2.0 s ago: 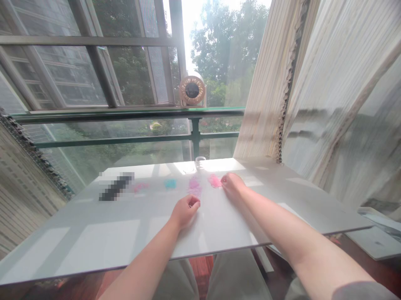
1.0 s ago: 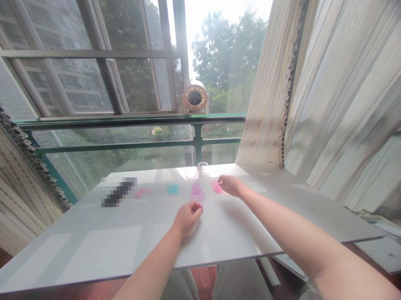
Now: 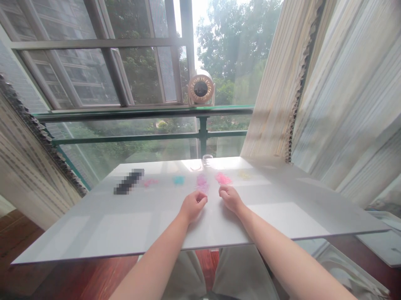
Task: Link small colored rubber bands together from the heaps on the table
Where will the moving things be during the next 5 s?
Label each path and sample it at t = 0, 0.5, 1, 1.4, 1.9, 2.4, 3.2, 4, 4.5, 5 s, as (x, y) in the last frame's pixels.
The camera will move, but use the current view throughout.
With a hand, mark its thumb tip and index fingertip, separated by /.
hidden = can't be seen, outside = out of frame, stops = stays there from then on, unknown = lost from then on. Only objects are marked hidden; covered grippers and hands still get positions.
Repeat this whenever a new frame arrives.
bright pink rubber band: (220, 190) (221, 193) (221, 191) (221, 191) (220, 193) (203, 190) (205, 193) (207, 194) stops
pale pink rubber band: hidden hidden hidden (146, 188) (146, 189) (198, 188) (203, 193) (204, 194) stops
left hand: (206, 199)/(207, 200) (206, 200)/(207, 200) (152, 191)/(150, 189) (145, 189)/(146, 191) (146, 189)/(147, 192) (197, 189)/(198, 194) (203, 194)/(203, 201) (201, 192)/(204, 197) (203, 195)/(203, 198) (204, 198)/(205, 197)
right hand: (222, 194)/(222, 196) (225, 196)/(222, 197) (226, 196)/(224, 197) (225, 196)/(224, 198) (225, 197)/(223, 198) (207, 197)/(203, 194) (206, 195)/(207, 195) (208, 196)/(208, 196) (207, 196)/(210, 196) (209, 195)/(212, 196)

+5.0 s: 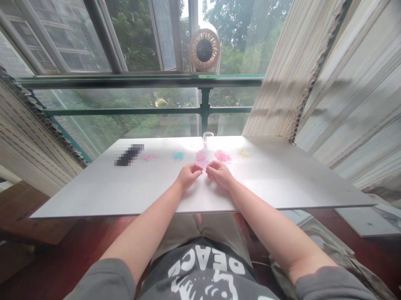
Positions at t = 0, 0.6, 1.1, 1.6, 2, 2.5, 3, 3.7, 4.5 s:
right hand: (206, 169)/(209, 170) (205, 170)/(208, 172) (206, 171)/(207, 170) (204, 174)/(206, 173) (205, 173)/(206, 173) (207, 173)/(207, 173) (208, 174)/(209, 172) (207, 176)/(209, 175) (207, 177)/(209, 176)

